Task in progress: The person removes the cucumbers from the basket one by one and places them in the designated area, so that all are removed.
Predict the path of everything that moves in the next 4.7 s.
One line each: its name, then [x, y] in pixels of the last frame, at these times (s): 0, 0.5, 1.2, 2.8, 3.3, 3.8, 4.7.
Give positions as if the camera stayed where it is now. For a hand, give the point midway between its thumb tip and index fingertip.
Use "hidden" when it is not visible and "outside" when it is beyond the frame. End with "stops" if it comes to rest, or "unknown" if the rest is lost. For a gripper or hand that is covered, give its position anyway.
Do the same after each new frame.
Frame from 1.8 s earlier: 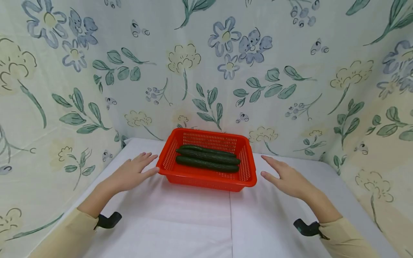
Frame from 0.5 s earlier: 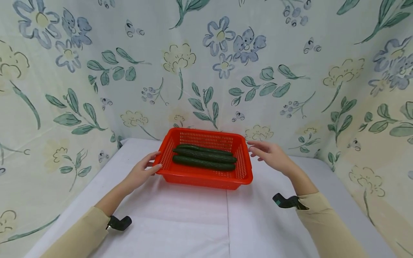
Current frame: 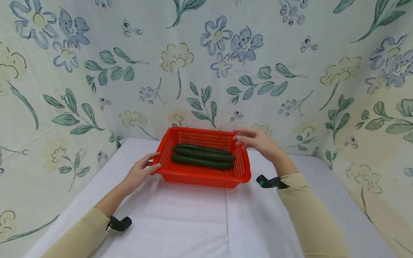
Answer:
right hand: [238, 136] [227, 130] [211, 134] [211, 151] unknown

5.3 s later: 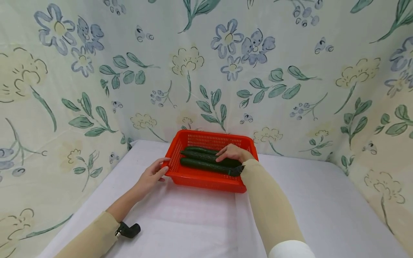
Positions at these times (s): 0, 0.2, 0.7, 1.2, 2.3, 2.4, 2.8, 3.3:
dark green cucumber with a tapered tip: [212, 158] [212, 158] [213, 157] [217, 151] [240, 138] [244, 138] [263, 141] [288, 146]
right hand: [219, 158] [219, 158] [219, 156] [222, 150] [246, 136] [249, 136] [269, 138] [294, 145]

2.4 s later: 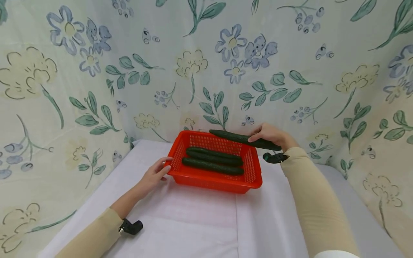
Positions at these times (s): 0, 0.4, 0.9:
dark green cucumber with a tapered tip: [245, 140] [264, 142] [288, 148]
right hand: [250, 138] [270, 140] [294, 148]

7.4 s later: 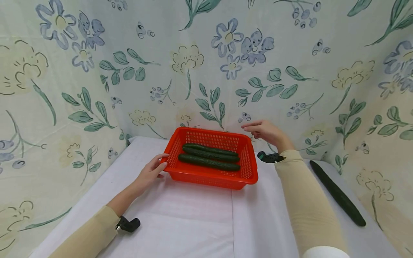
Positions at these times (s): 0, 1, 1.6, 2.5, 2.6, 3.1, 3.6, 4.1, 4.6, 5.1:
right hand: [246, 128] [224, 138] [216, 151] [214, 159] [214, 159] [216, 159] [216, 162] stops

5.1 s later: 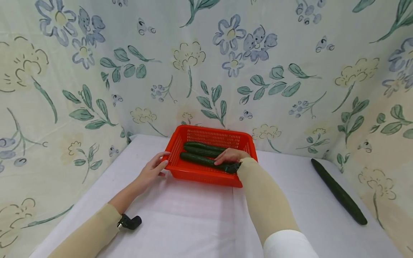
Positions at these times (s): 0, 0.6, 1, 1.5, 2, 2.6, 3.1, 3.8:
dark green cucumber with a rounded end: [210, 163] [211, 163] [210, 164] [211, 163] [211, 163] [214, 155] [220, 145] [239, 133]
right hand: [217, 162] [217, 163] [216, 163] [217, 164] [216, 162] [219, 154] [225, 144] [242, 131]

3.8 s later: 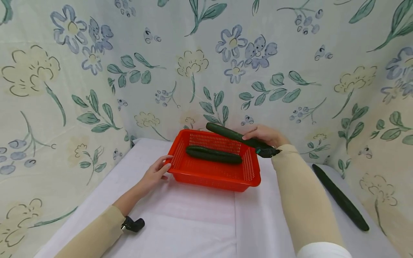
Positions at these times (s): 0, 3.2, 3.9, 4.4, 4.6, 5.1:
dark green cucumber with a rounded end: [240, 138] hidden [315, 188] [314, 188] [314, 188] hidden

